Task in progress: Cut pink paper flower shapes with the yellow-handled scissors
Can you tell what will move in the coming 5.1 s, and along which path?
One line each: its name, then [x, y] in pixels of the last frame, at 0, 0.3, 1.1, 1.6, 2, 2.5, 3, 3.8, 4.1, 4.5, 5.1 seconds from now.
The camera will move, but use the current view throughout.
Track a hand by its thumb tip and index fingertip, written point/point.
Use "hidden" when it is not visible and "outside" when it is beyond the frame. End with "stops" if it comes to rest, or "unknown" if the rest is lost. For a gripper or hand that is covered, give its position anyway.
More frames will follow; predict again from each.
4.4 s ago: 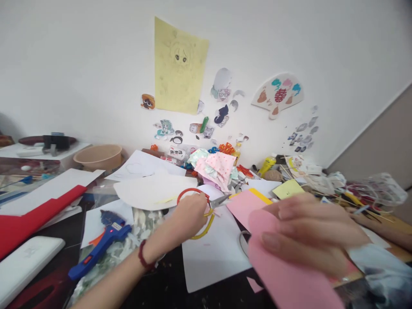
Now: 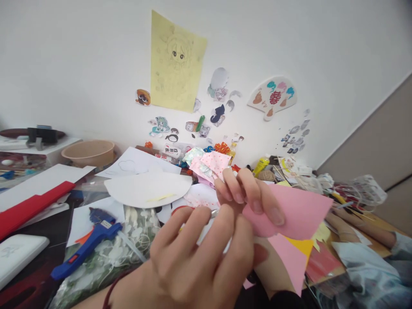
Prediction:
pink paper piece with patterned cutout template: [286, 213] [249, 191] [235, 173] [225, 172] [227, 170] [222, 178] [213, 190] [228, 176] [229, 176] [229, 176] [213, 189]
left hand: [254, 242]/[243, 220] [226, 202]/[228, 201] [222, 187]/[218, 194] [221, 179]/[211, 198] [222, 187]/[219, 198] [212, 190]/[202, 202] [201, 194]/[190, 207] [211, 188]/[213, 171] [212, 189]/[216, 173] [214, 183]/[213, 185] [198, 184]/[199, 191]
right hand: [289, 255]/[274, 231] [234, 195]/[237, 198] [218, 176]/[235, 195] [214, 175]/[221, 181] [215, 173]/[225, 183] [217, 177]/[228, 190] [210, 193]/[213, 194] [223, 179]/[228, 185] [223, 178]/[227, 185] [223, 176]/[227, 179] [212, 186]/[211, 183]

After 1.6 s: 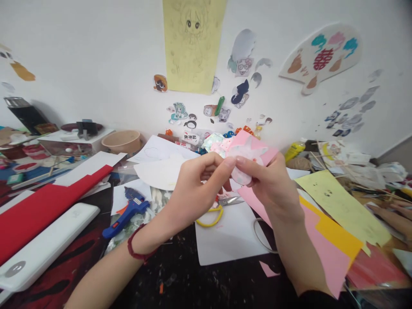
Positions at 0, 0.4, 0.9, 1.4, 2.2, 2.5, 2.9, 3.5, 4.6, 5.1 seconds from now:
pink paper piece with patterned cutout template: [248, 154] [250, 152] [244, 162] [233, 175] [252, 159] [254, 158] [253, 158] [233, 174] [230, 167] [228, 170]
left hand: [243, 162]/[231, 183] [243, 172]/[240, 184] [232, 175]/[220, 187] [220, 179]/[207, 192] [230, 172]/[233, 153] [231, 173]/[237, 154] [234, 165]/[232, 169] [216, 168]/[216, 176] [235, 172]/[230, 172] [228, 166]/[224, 174]
right hand: [234, 158]/[243, 166] [235, 155]/[247, 168] [238, 161]/[251, 176] [229, 179]/[233, 180] [245, 162]/[251, 169] [245, 161]/[251, 169] [245, 159]/[251, 161] [232, 171]/[230, 167] [234, 167]/[239, 164] [231, 164]/[232, 163]

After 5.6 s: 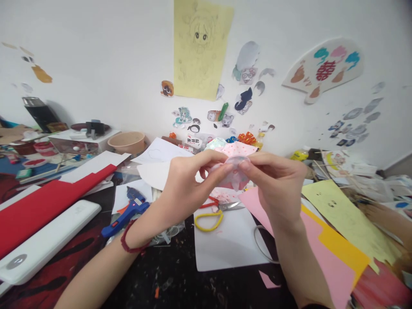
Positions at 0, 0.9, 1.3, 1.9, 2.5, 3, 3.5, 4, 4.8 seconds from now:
pink paper piece with patterned cutout template: [233, 173] [236, 171] [234, 171] [230, 175] [223, 187] [232, 158] [238, 158] [234, 170] [237, 160]
left hand: [233, 170]/[230, 170] [227, 169]/[226, 178] [226, 168]/[224, 174] [239, 181]/[229, 164] [220, 178]/[216, 184] [221, 156]/[217, 158] [225, 160]/[221, 162] [225, 164]/[222, 168] [221, 156]/[220, 162]
right hand: [238, 164]/[241, 163] [237, 165]/[240, 164] [241, 167]/[240, 169] [232, 176]/[237, 185] [224, 188]/[230, 191] [227, 177]/[224, 161] [227, 160]/[231, 174] [225, 176]/[236, 186] [222, 160]/[223, 158]

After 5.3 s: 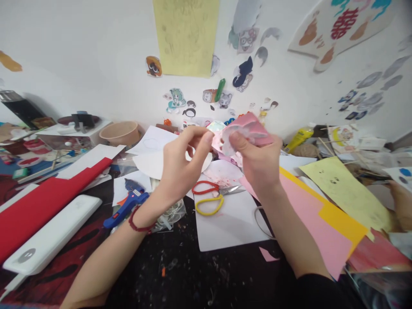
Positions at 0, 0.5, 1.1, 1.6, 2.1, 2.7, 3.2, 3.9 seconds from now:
scissors with yellow and red handles: [220, 192] [220, 193] [216, 154] hidden hidden [274, 113] [271, 129] [280, 133]
pink paper piece with patterned cutout template: [246, 135] [315, 114] hidden outside [409, 116] [404, 100] [388, 100] outside
left hand: [212, 136]/[214, 140] [215, 202]/[213, 191] [219, 188]/[219, 190] unknown
right hand: [230, 134]/[234, 134] [289, 112]/[290, 125] outside outside/[406, 132] [364, 108]/[352, 129] [356, 86]/[340, 118] [340, 96]/[385, 77] [358, 96]/[362, 106]

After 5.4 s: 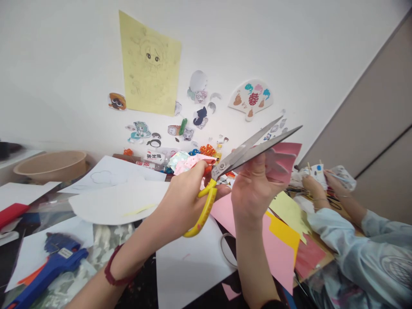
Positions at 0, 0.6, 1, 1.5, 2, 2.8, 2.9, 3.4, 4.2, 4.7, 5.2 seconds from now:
pink paper piece with patterned cutout template: [274, 161] [279, 161] [281, 161] [282, 162] [283, 162] [285, 161] [285, 161] [287, 162] [285, 166] stops
left hand: [225, 182]/[204, 186] [220, 186]/[203, 186] [219, 186]/[202, 187] [217, 188]/[201, 187] [215, 189]/[199, 188] [213, 192]/[197, 188] [213, 192]/[196, 188] [213, 192]/[194, 189] [223, 195]/[202, 187] stops
right hand: [255, 151]/[260, 154] [257, 152]/[267, 152] [258, 154]/[263, 156] [261, 154]/[264, 158] [261, 156]/[262, 167] [261, 158]/[268, 172] [260, 159]/[270, 173] [263, 159]/[269, 180] [256, 167]/[269, 177] [253, 168]/[263, 179] [250, 168]/[259, 174]

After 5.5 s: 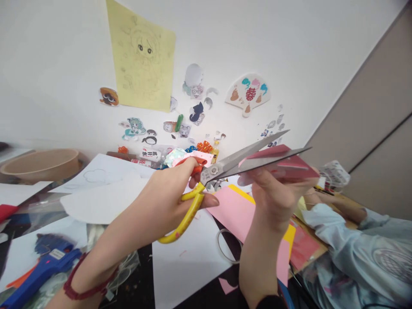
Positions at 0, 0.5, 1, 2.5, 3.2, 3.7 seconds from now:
scissors with yellow and red handles: [205, 177] [204, 177] [205, 179] [205, 183] [205, 185] [205, 188]
pink paper piece with patterned cutout template: [280, 165] [278, 164] [276, 163] [284, 169] [288, 172] [293, 175]
left hand: [217, 195]/[192, 187] [201, 194]/[189, 187] [211, 195]/[193, 189] [200, 200]/[186, 190] [199, 200]/[185, 191] [196, 203]/[184, 196]
right hand: [243, 163]/[251, 161] [247, 167]/[259, 175] [248, 167]/[262, 174] [250, 176]/[263, 178] [260, 180]/[268, 172] [262, 184]/[268, 182]

